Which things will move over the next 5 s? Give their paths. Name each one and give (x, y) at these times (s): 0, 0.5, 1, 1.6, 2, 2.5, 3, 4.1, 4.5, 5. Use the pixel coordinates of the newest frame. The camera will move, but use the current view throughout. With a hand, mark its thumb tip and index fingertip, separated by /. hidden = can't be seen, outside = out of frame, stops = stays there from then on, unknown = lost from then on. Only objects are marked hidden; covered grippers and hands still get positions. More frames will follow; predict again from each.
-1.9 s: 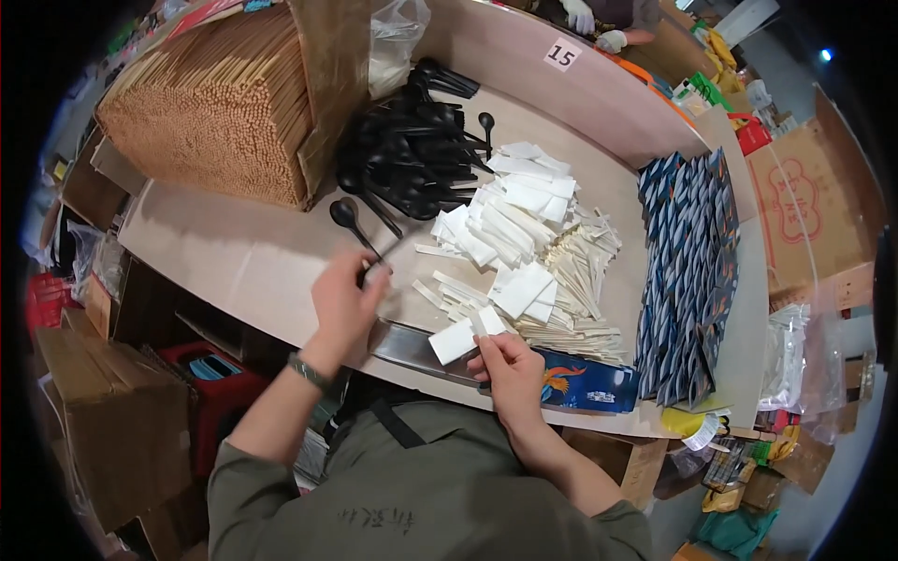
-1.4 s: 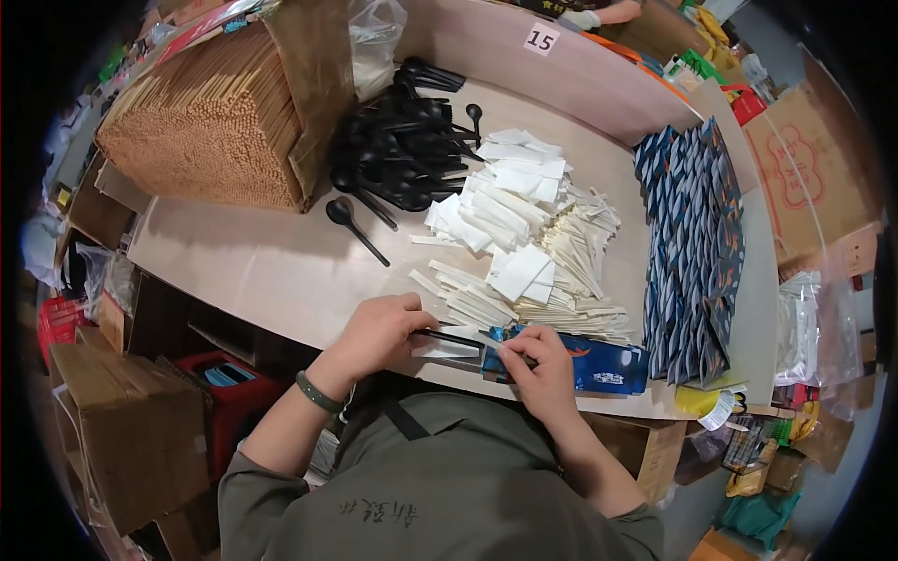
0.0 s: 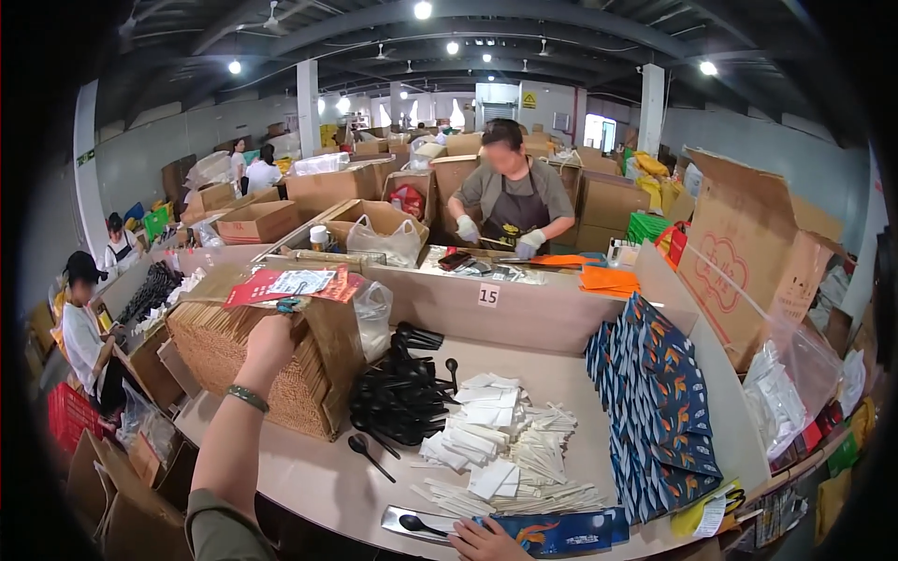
metal loading scoop: (428, 526) (428, 526) (428, 526) (423, 511) (450, 498) (510, 536) (451, 530) (429, 524) stops
blue printed cutlery pouch: (547, 533) (547, 533) (534, 535) (541, 539) (660, 452) hidden hidden hidden hidden hidden
black plastic spoon: (369, 456) (369, 456) (369, 456) (369, 456) (369, 456) (369, 456) (369, 456) (439, 451) (479, 477) (429, 459)
folded white napkin: hidden hidden hidden hidden hidden hidden hidden (494, 476) (469, 493) (433, 516)
pair of wooden chopsticks: hidden (282, 451) (438, 527) hidden hidden hidden hidden hidden hidden hidden
paper-wrapped toothpick: hidden hidden hidden hidden hidden hidden hidden hidden (484, 478) (432, 536)
left hand: (290, 341)/(286, 339) (281, 458)/(285, 458) (417, 529)/(413, 519) (455, 549)/(458, 520) (424, 530)/(412, 511) outside/(471, 560) (415, 556)/(420, 519) (434, 467)/(434, 460) (483, 485)/(473, 480) (425, 468)/(423, 470)
right hand: (463, 557)/(449, 537) (475, 548)/(459, 534) (468, 555)/(455, 539) (474, 552)/(466, 533) (569, 467)/(576, 468) (494, 549)/(502, 535) (488, 532)/(497, 535) (543, 472)/(541, 471) (491, 486)/(493, 488) (454, 528)/(454, 526)

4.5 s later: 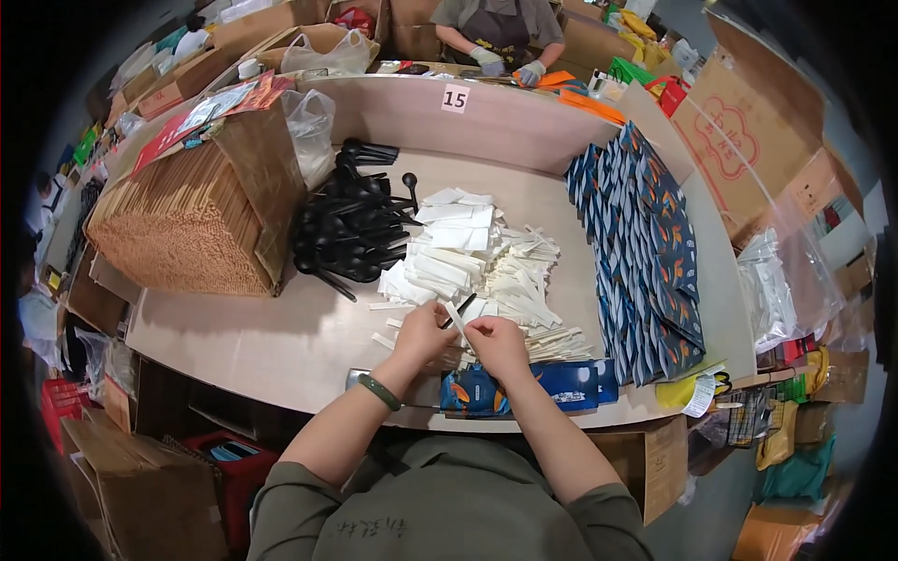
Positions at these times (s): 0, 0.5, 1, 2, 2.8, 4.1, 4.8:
metal loading scoop: (414, 390) (414, 390) (414, 390) (414, 390) (414, 390) (391, 336) (434, 382)
blue printed cutlery pouch: (529, 388) (529, 388) (529, 388) (529, 388) (522, 391) (645, 282) hidden
black plastic spoon: (450, 318) (390, 302) (358, 374) (396, 398) (396, 398) hidden hidden
folded white napkin: (441, 340) (403, 374) (392, 389) (406, 386) (406, 386) hidden hidden
paper-wrapped toothpick: (456, 320) (405, 399) (395, 391) hidden hidden hidden hidden
left hand: (456, 328)/(443, 322) (387, 315)/(385, 317) (354, 380)/(349, 371) (190, 177)/(192, 173) (307, 382)/(309, 378) (370, 375)/(356, 360) (420, 412)/(410, 382)
right hand: (464, 330)/(466, 332) (428, 387)/(427, 383) (418, 390)/(414, 375) (433, 418)/(416, 399) (451, 417)/(432, 404) (533, 282)/(547, 283) (474, 394)/(493, 388)

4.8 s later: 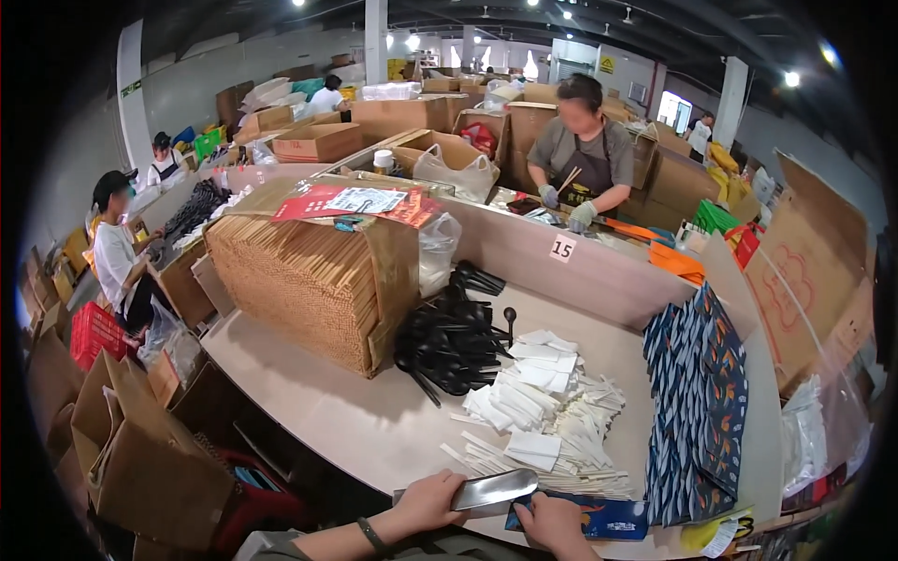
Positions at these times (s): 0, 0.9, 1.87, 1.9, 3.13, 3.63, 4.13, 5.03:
blue printed cutlery pouch: (584, 516) (573, 515) (573, 515) (573, 515) (573, 515) (573, 515) (573, 515) (564, 520)
black plastic spoon: (425, 383) (425, 383) (436, 396) (435, 397) hidden hidden (487, 496) (487, 496)
folded white napkin: (533, 449) (533, 449) (533, 449) (534, 447) (480, 490) (468, 486) (457, 482) hidden
left hand: (464, 513)/(464, 486) (429, 432)/(441, 411) (422, 397)/(422, 390) (424, 397)/(423, 391) (453, 496)/(454, 490) (345, 258)/(339, 233) unknown
right hand: (517, 510)/(535, 510) (598, 448)/(606, 447) (580, 436)/(580, 432) (567, 440)/(565, 437) (491, 522)/(487, 501) (461, 512)/(460, 491) (468, 517)/(465, 497) (481, 513)/(486, 495)

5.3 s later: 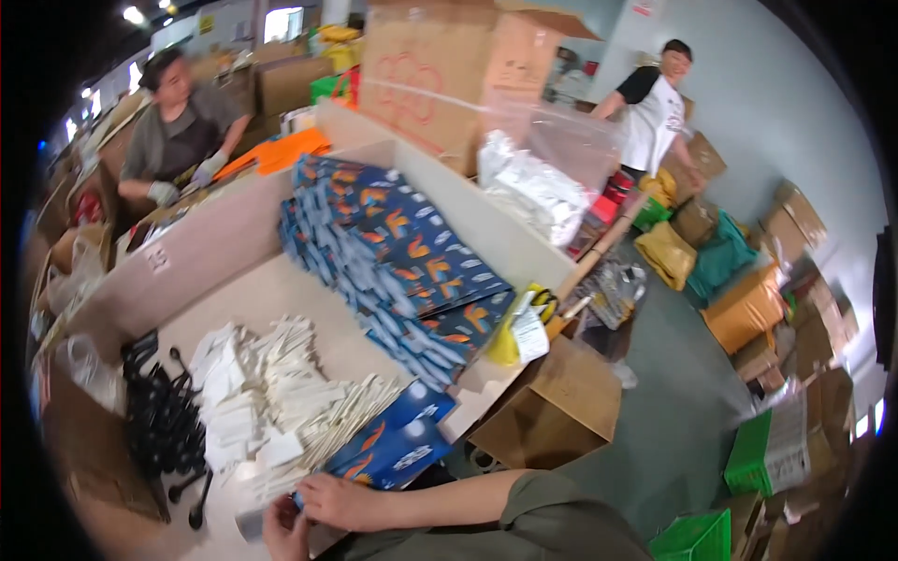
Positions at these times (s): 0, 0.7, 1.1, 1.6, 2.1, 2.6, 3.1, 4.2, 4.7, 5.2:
metal loading scoop: (261, 520) (252, 467) (374, 486) (290, 504) (296, 523) (275, 524) stops
blue printed cutlery pouch: (382, 457) (406, 293) hidden hidden hidden hidden hidden hidden hidden hidden
blue printed cutlery pouch: hidden (375, 450) (384, 428) (387, 438) (365, 451) (349, 466) (349, 466) (373, 450) stops
black plastic spoon: (201, 501) (201, 501) (201, 501) (201, 501) (201, 501) (202, 498) (202, 508) (203, 511) (240, 518) (281, 522)
folded white napkin: (281, 450) (281, 450) (281, 450) (281, 450) (281, 450) (281, 450) (276, 449) (282, 512) stops
paper-wrapped toothpick: hidden hidden hidden hidden hidden (311, 375) (283, 433) (295, 507) hidden hidden
left hand: (295, 517)/(279, 500) (277, 522)/(260, 515) (350, 536)/(342, 502) (297, 537)/(270, 515) (327, 540)/(289, 500) (211, 512)/(202, 505) (213, 516)/(208, 515) (227, 523)/(218, 517) (232, 516)/(220, 501) unknown
right hand: (319, 518)/(314, 508) (294, 401)/(308, 389) (346, 497)/(330, 481) (324, 495)/(331, 492) (310, 499)/(317, 494) (316, 379)/(319, 372) (300, 442)/(301, 440) (337, 508)/(319, 487) (323, 523)/(298, 512) (324, 524)/(299, 513)

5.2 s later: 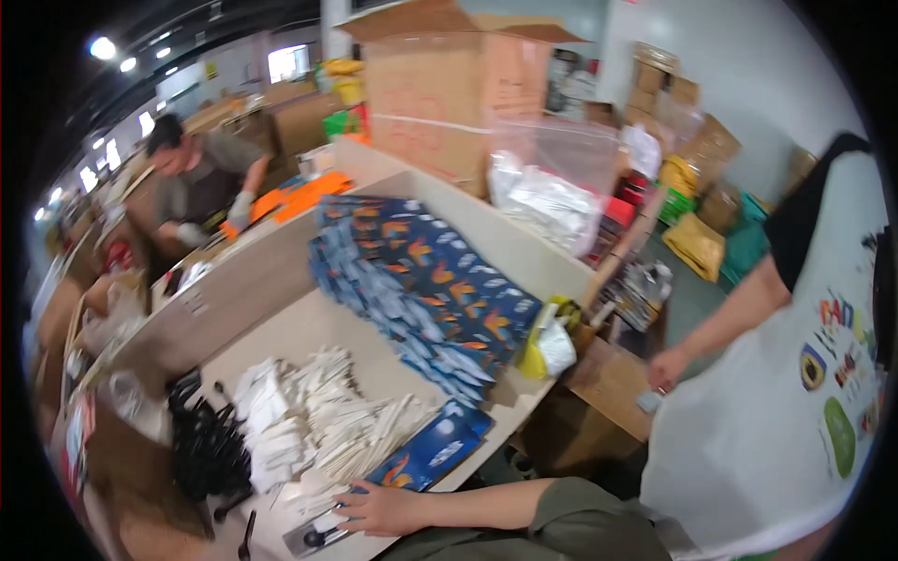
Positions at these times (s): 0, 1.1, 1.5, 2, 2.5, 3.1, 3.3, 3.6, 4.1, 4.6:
metal loading scoop: (317, 533) (317, 533) (317, 533) (317, 533) (306, 528) (320, 535) (294, 492) (416, 500) (342, 517) (332, 531)
blue printed cutlery pouch: (415, 464) (415, 464) (415, 464) (423, 473) (424, 478) (436, 452) (446, 288) hidden hidden hidden
pair of wooden chopsticks: hidden hidden (149, 554) (328, 527) (339, 514) hidden hidden hidden hidden hidden
left hand: (103, 491)/(102, 488) (112, 482)/(114, 483) outside (304, 549)/(303, 543) (348, 528)/(327, 512) (324, 539)/(303, 528) (327, 536)/(307, 527) (418, 544)/(406, 521) (367, 555)/(331, 532) (366, 542)/(334, 505)
right hand: (369, 537)/(345, 527) (387, 528)/(361, 520) (378, 527)/(351, 520) (382, 533)/(353, 525) (378, 528)/(367, 513) (347, 532)/(344, 520) (360, 397)/(364, 381) (414, 513)/(391, 500) (383, 499)/(392, 492) (367, 498)/(375, 495)

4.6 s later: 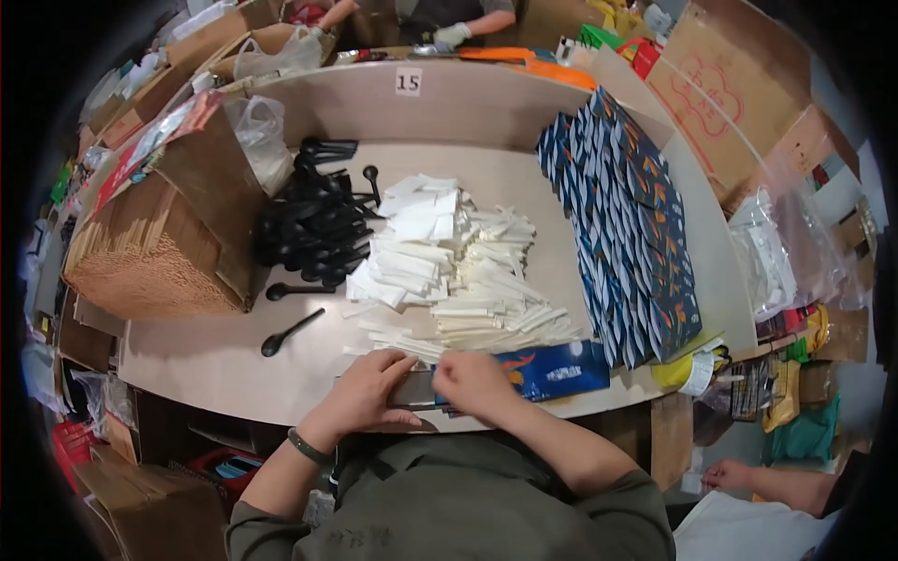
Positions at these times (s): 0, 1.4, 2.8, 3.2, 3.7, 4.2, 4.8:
metal loading scoop: (404, 388) (386, 389) stops
paper-wrapped toothpick: hidden hidden hidden (837, 350) (822, 430) (803, 429) (444, 278)
white paper forms: hidden hidden hidden (826, 285) (840, 328) (817, 326) hidden
left hand: (412, 411)/(409, 358) (283, 330)/(283, 317) (290, 330)/(290, 317) (291, 328)/(290, 315) (292, 325)/(289, 313) (286, 328)/(284, 314) (304, 330)/(299, 320)
right hand: (444, 370)/(451, 371) (647, 285)/(652, 279) (774, 318)/(774, 327) (830, 326)/(830, 340) (828, 386)/(821, 389) (806, 396)/(799, 387) (442, 288)/(444, 283)

